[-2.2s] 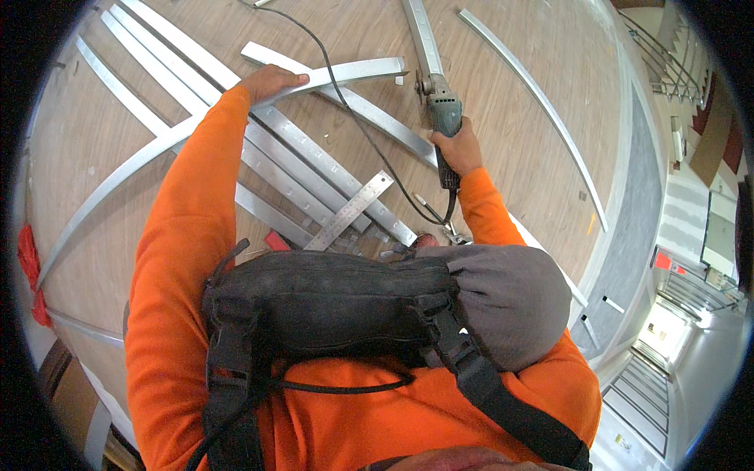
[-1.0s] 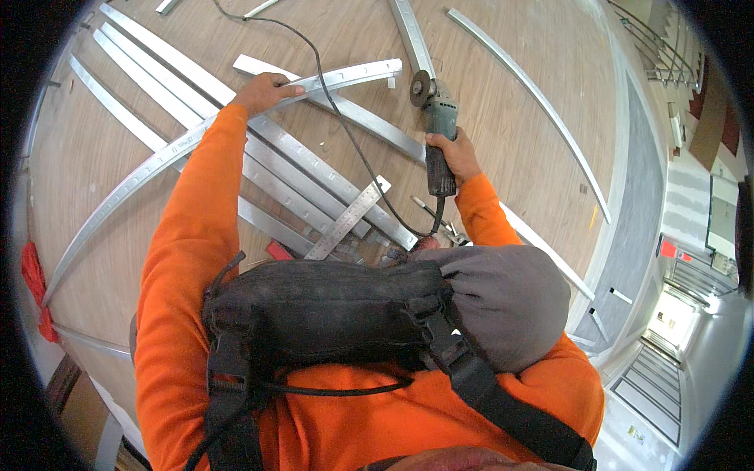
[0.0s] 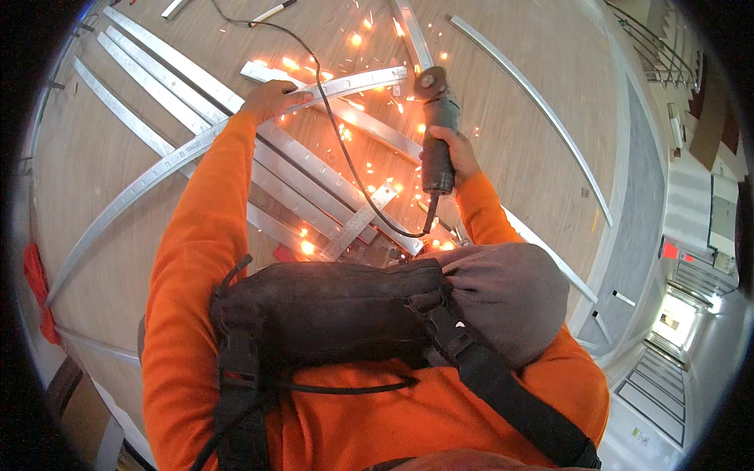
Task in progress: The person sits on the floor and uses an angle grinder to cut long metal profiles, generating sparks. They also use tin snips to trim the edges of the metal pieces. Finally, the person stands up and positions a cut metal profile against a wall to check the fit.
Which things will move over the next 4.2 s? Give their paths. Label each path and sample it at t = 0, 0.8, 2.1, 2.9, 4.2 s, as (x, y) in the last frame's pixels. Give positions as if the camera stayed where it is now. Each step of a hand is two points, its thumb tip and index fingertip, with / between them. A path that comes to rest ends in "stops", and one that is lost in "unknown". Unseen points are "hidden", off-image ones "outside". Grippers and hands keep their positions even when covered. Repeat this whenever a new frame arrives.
long silver metal profile: (194, 147) (195, 163) (146, 202) (154, 152) hidden
corded angle grinder: (439, 127) (532, 128) (511, 144) (533, 146) (533, 146)
left hand: (313, 98)/(298, 95) (294, 135)/(290, 112) (211, 183)/(209, 155) (333, 100)/(350, 45) unknown
right hand: (436, 127)/(432, 134) (547, 118)/(530, 107) (512, 137)/(501, 141) (569, 60)/(543, 49) unknown

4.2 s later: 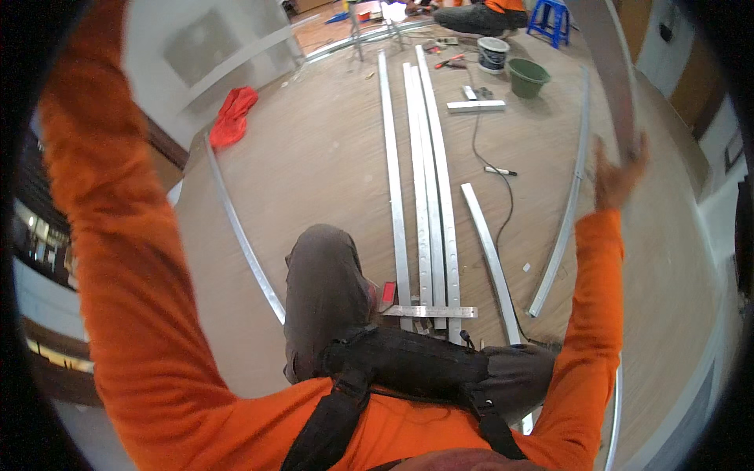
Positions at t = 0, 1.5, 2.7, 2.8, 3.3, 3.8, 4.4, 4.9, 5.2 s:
long silver metal profile: (603, 47) (442, 274) (416, 260) (399, 238) (412, 239) (418, 242) stops
teal-handled tin snips: (479, 416) (479, 416) (479, 416) (479, 416) (477, 418) (546, 383) (559, 360) (561, 358) (564, 350)
left hand: outside (429, 265)/(450, 254) (468, 308)/(477, 296) (458, 290)/(467, 278) (463, 288)/(474, 276) (458, 284)/(466, 270) stops
right hand: (605, 144)/(645, 135) (443, 284)/(449, 276) (486, 411)/(497, 403) (481, 416)/(493, 408) (485, 417)/(498, 411) (541, 393)/(546, 384) (565, 371)/(566, 355) (569, 365)/(567, 352) (576, 356)/(574, 349)

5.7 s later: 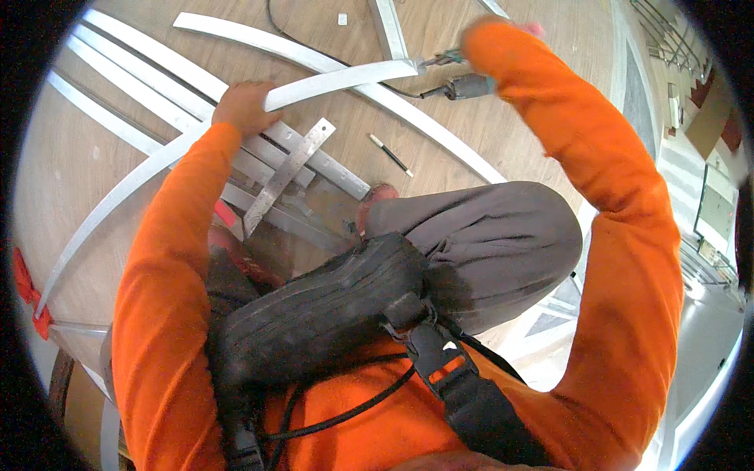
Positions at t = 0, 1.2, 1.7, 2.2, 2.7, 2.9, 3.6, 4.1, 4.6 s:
long silver metal profile: (188, 140) (229, 110) (234, 112) (235, 110) (239, 106) (239, 106) (184, 146) (194, 144) (196, 144)
teal-handled tin snips: (451, 57) (459, 88) (444, 88) (440, 85) (442, 84) (444, 86) (467, 83) (462, 88) (462, 89)
right hand: (488, 62)/(481, 52) (442, 110)/(471, 95) (430, 107)/(459, 89) (431, 108)/(450, 96) (429, 107)/(458, 90) (435, 104)/(462, 90) (461, 105)/(481, 84) (473, 114)/(487, 90) (466, 111)/(483, 96)

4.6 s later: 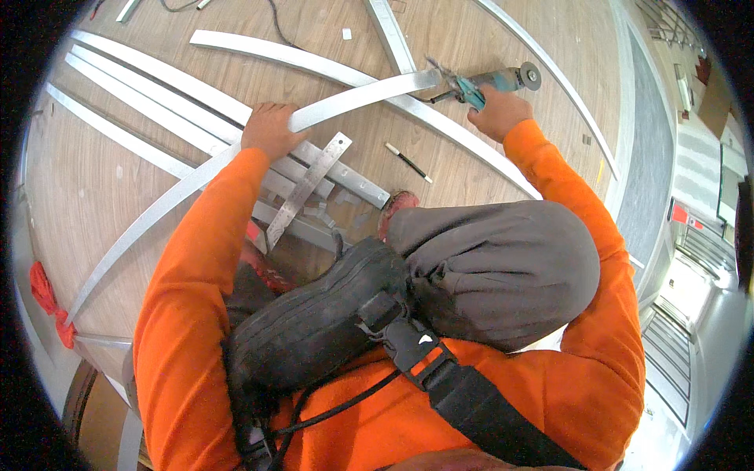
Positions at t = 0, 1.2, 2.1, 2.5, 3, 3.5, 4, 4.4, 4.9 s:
long silver metal profile: (218, 162) (271, 122) (257, 120) (268, 124) (276, 122) (288, 93) (238, 156) (309, 126) (309, 126)
corded angle grinder: (500, 80) (500, 80) (500, 80) (500, 80) (499, 83) (560, 65) (570, 31) (514, 89) (520, 123)
teal-handled tin snips: (465, 88) (469, 153) (477, 126) (443, 181) stops
left hand: (304, 131)/(295, 112) (290, 133)/(281, 116) (290, 102)/(281, 114) (300, 99)/(280, 115) (305, 125)/(297, 100) (314, 95)/(315, 66) (331, 133)/(327, 108) (444, 146)/(417, 116) (478, 185)/(461, 151)
right hand: (475, 112)/(489, 95) (454, 181)/(474, 157) (470, 154)/(480, 119) (463, 152)/(484, 139) (491, 72)/(486, 77) (550, 53)/(549, 61) (580, 14)/(569, 12) (497, 87)/(489, 84) (511, 135)/(478, 121)

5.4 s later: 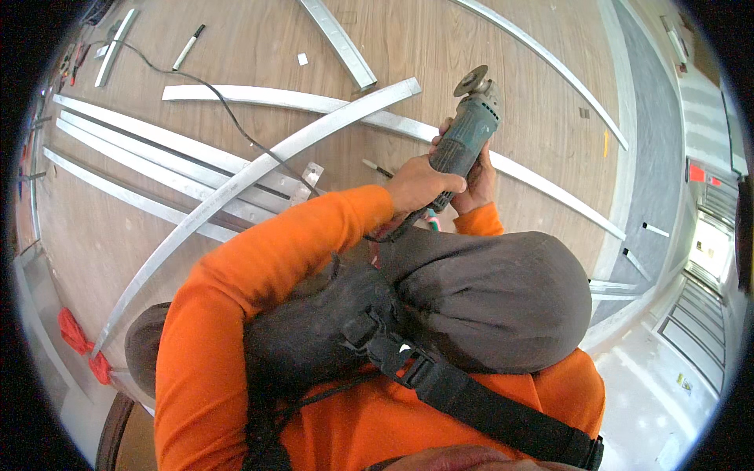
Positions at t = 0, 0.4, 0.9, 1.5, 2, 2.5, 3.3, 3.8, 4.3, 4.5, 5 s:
long silver metal profile: (236, 185) (236, 185) (241, 160) (198, 175) (166, 204) (163, 205) (163, 206) (190, 182) (169, 195) (182, 200) (145, 233)
corded angle grinder: (465, 135) (460, 124) (474, 94) (400, 108) (394, 111) (399, 108) (394, 103) (415, 96) (405, 102) (408, 101) (378, 96)
left hand: (461, 187)/(448, 181) (455, 185)/(429, 163) (307, 153)/(296, 124) (236, 171)/(228, 152) (239, 168)/(230, 149) (239, 167)/(230, 151) (241, 168)/(231, 152) (241, 166)/(228, 146) (238, 163)/(226, 141) (230, 172)/(227, 158) (199, 191)/(193, 168)
right hand: (491, 139)/(455, 122) (455, 137)/(447, 132) (468, 102)/(473, 98) (409, 130)/(428, 111) (407, 131)/(427, 109) (411, 127)/(426, 107) (404, 124)/(425, 103) (418, 115)/(438, 99) (411, 119)/(429, 103) (417, 119)/(434, 101) (401, 114)/(407, 91)

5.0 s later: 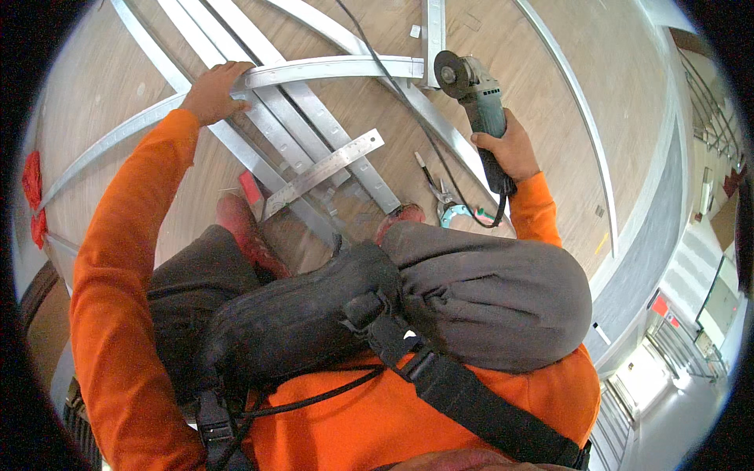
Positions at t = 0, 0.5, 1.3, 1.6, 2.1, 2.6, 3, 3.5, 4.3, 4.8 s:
long silver metal profile: (174, 104) (184, 103) (182, 103) (206, 98) (194, 91) (186, 87) (182, 87) (181, 88) (177, 87) (186, 78)
corded angle grinder: (485, 115) (483, 102) (480, 98) (515, 98) (582, 83) (471, 75) (468, 70) (473, 79) (488, 77) (481, 77)
left hand: (241, 92)/(249, 66) (239, 93)/(251, 70) (243, 93)/(252, 68) (237, 94)/(250, 73) (274, 79)/(277, 52) (272, 81)/(279, 51) (276, 80)/(282, 54) (282, 66)/(286, 45) (290, 59)/(291, 39) (293, 45)/(286, 39)
right hand: (478, 136)/(490, 119) (477, 124)/(490, 96) (474, 120)/(488, 95) (507, 112)/(513, 104) (559, 96)/(591, 92) (469, 99)/(490, 72) (468, 98)/(484, 71) (469, 104)/(489, 77) (480, 100)/(498, 74) (473, 102)/(500, 76)

